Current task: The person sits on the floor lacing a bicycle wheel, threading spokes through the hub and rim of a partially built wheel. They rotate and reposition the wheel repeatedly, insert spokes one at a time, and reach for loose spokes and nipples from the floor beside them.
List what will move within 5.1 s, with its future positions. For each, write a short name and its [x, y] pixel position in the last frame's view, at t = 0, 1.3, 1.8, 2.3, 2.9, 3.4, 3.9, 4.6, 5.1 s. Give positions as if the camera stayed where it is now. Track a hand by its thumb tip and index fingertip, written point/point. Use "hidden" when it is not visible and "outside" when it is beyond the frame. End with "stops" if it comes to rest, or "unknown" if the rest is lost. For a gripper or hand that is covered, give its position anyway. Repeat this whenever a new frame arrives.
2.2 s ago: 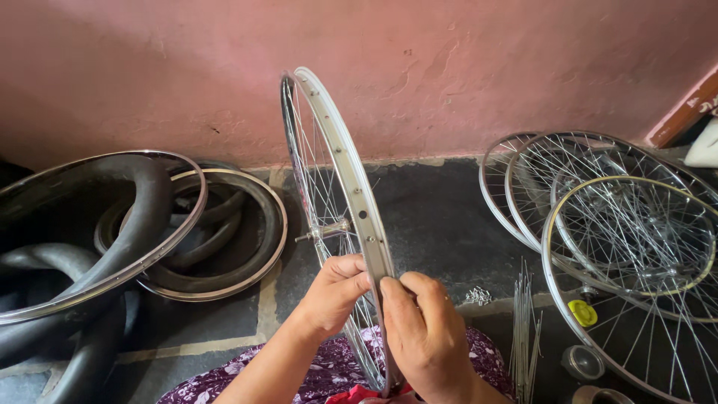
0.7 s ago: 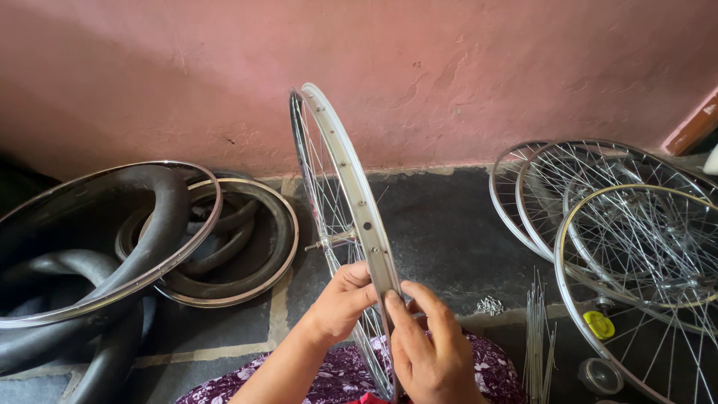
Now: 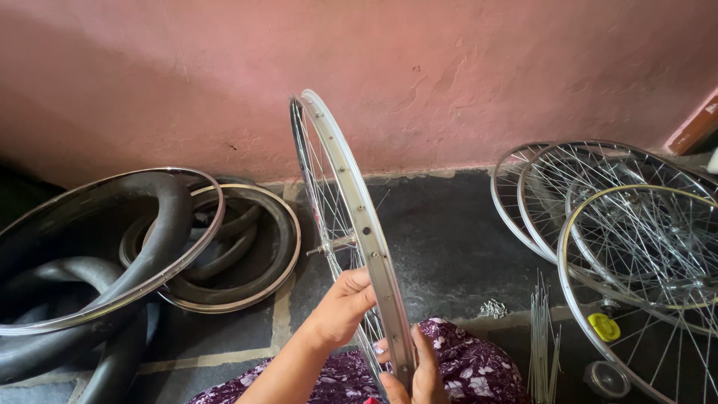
partly laced silver bicycle wheel: [348, 241] [282, 233] [313, 224] [311, 228] [305, 238] [301, 238] [309, 243] [262, 228] [257, 223]
left hand: [383, 288]/[395, 292] [197, 287]/[201, 256] [243, 251]/[258, 216] [250, 276]/[261, 239] [255, 313]/[264, 274] [263, 353]/[262, 320] [284, 276]/[290, 246] [190, 351]/[189, 323] [177, 317]/[179, 298]
right hand: [385, 372]/[418, 325] [328, 302]/[318, 271] [342, 289]/[333, 255] [313, 242]/[301, 227] [308, 227]/[314, 228] [309, 229]/[303, 231] [301, 258]/[294, 255] [477, 313]/[480, 303] [485, 313]/[495, 315]

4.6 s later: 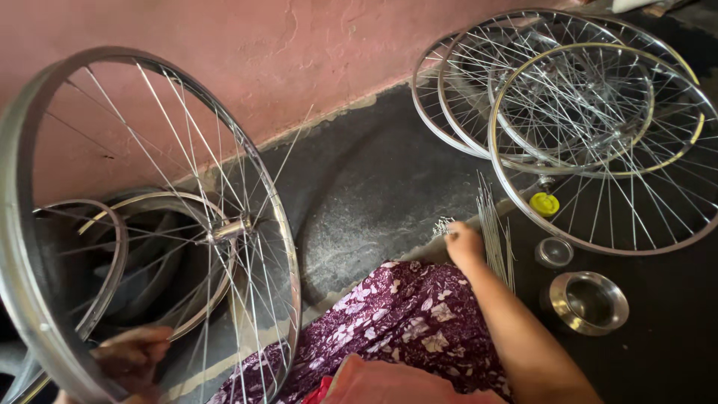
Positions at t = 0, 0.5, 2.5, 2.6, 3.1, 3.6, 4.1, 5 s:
partly laced silver bicycle wheel: [179, 231] [165, 230] [245, 247] [249, 246] [228, 256] [215, 267] stops
small silver spoke nipple: hidden hidden hidden hidden [393, 312] [315, 323] stops
left hand: [153, 387]/[139, 361] [109, 370]/[102, 349] [327, 306]/[335, 301] [336, 314]/[341, 312] [317, 312]/[331, 307] [312, 314]/[326, 305] stops
right hand: [438, 226]/[438, 215] [446, 223]/[455, 220] unknown

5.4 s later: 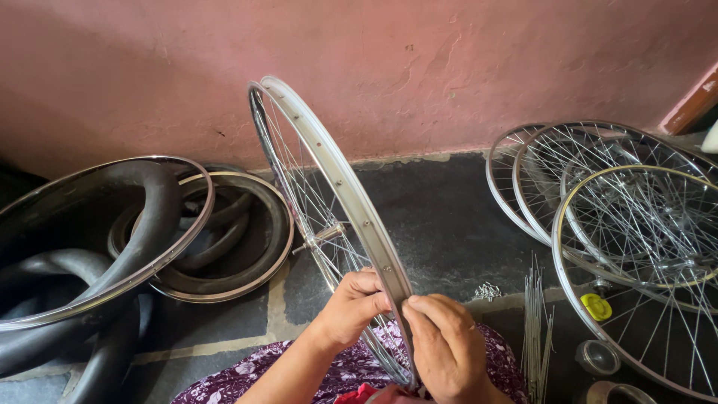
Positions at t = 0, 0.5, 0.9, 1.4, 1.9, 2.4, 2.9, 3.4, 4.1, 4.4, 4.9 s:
partly laced silver bicycle wheel: [332, 231] [331, 230] [330, 232] [331, 231] [334, 231] [332, 231] [329, 222] [279, 221] [320, 213] [318, 217] [311, 222]
left hand: [393, 300]/[402, 302] [390, 297]/[400, 298] [393, 299]/[402, 300] [394, 296]/[404, 302] [393, 298]/[406, 297] [389, 302]/[401, 297] [349, 281]/[368, 254] [209, 318]/[210, 268] [259, 274]/[272, 220] [269, 295]/[276, 249] [266, 304]/[271, 267]
right hand: [406, 311]/[410, 302] [400, 317]/[401, 306] [418, 327]/[401, 302] [420, 327]/[404, 299] [405, 365]/[443, 324] [396, 369]/[426, 325] [366, 365]/[390, 302] [354, 289]/[344, 268] [315, 257]/[304, 246] [332, 218]/[324, 203] [310, 217]/[307, 212]

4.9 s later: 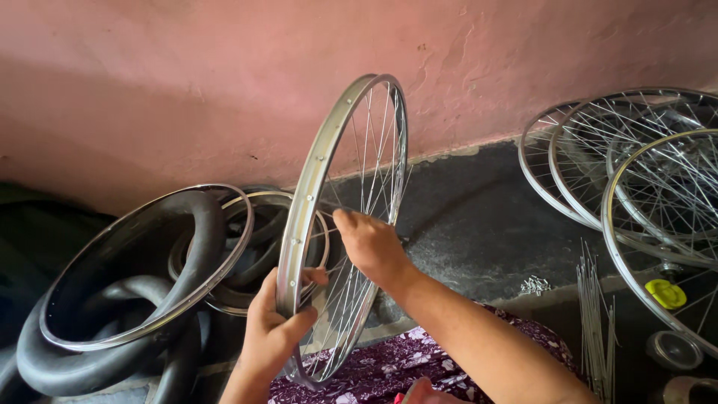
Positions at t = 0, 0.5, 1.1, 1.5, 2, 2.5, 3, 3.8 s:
partly laced silver bicycle wheel: [346, 230] [335, 233] [331, 242] [325, 235] [306, 227] [292, 226] [335, 216] [363, 231]
left hand: [311, 313]/[312, 276] [310, 326]/[303, 291] [324, 325]/[280, 274] [296, 332]/[307, 288] [248, 314]/[259, 290] [235, 299]/[247, 297] [300, 323]/[294, 277] [417, 323]/[404, 283]
right hand: [344, 225]/[341, 220] [339, 221]/[335, 218] [342, 251]/[336, 253] [360, 267]/[355, 255] [529, 273]/[531, 265] [543, 280]/[547, 268] [555, 281]/[557, 275] outside

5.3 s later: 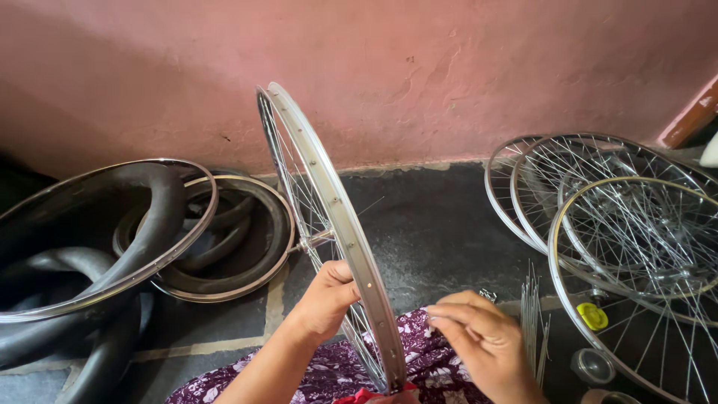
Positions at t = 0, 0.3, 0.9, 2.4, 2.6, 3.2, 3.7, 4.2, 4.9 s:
partly laced silver bicycle wheel: [330, 237] [324, 240] [324, 237] [321, 235] [320, 234] [323, 235] [322, 236] [325, 226] [271, 228]
small silver spoke nipple: [425, 311] [381, 296] hidden hidden hidden hidden hidden hidden hidden
left hand: [367, 287]/[376, 287] [357, 287]/[366, 286] [360, 284]/[370, 277] [355, 286]/[366, 281] [353, 281]/[369, 282] [354, 287]/[365, 288] [353, 284]/[363, 282] [328, 261]/[353, 243] [218, 316]/[225, 280]
right hand: [438, 325]/[432, 310] [388, 300]/[390, 289] [371, 293]/[371, 279] [373, 307]/[361, 283] [374, 309]/[363, 286] [376, 381]/[388, 325] [375, 376]/[384, 322] [358, 357]/[381, 299] [354, 252]/[361, 248]

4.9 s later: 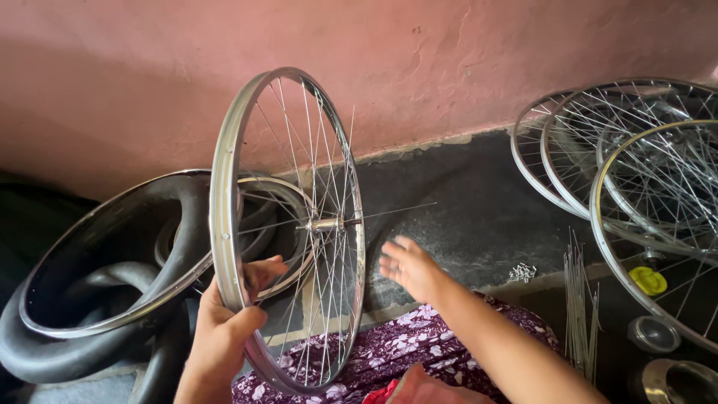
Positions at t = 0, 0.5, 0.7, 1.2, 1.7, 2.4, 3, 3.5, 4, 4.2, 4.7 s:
partly laced silver bicycle wheel: [297, 227] [305, 221] [305, 218] [304, 220] [305, 219] [303, 219] [313, 225] [309, 226] [316, 230] [312, 226] [309, 225]
left hand: [258, 319]/[260, 283] [269, 321]/[273, 285] [270, 319]/[275, 285] [272, 321]/[274, 293] [272, 324]/[277, 294] [274, 322]/[286, 288] [292, 324]/[300, 289] [288, 337]/[290, 309] [310, 308]/[266, 256] [294, 243]/[298, 221] [290, 326]/[295, 264]
right hand: [383, 240]/[390, 235] [366, 181]/[368, 178] [384, 208]/[386, 215] [353, 172]/[350, 172] [344, 178]/[344, 170] [341, 196]/[354, 170] [306, 221]/[297, 206] [306, 222]/[302, 220] [320, 225]/[314, 228] [310, 236]/[304, 238] [310, 268]/[302, 264]

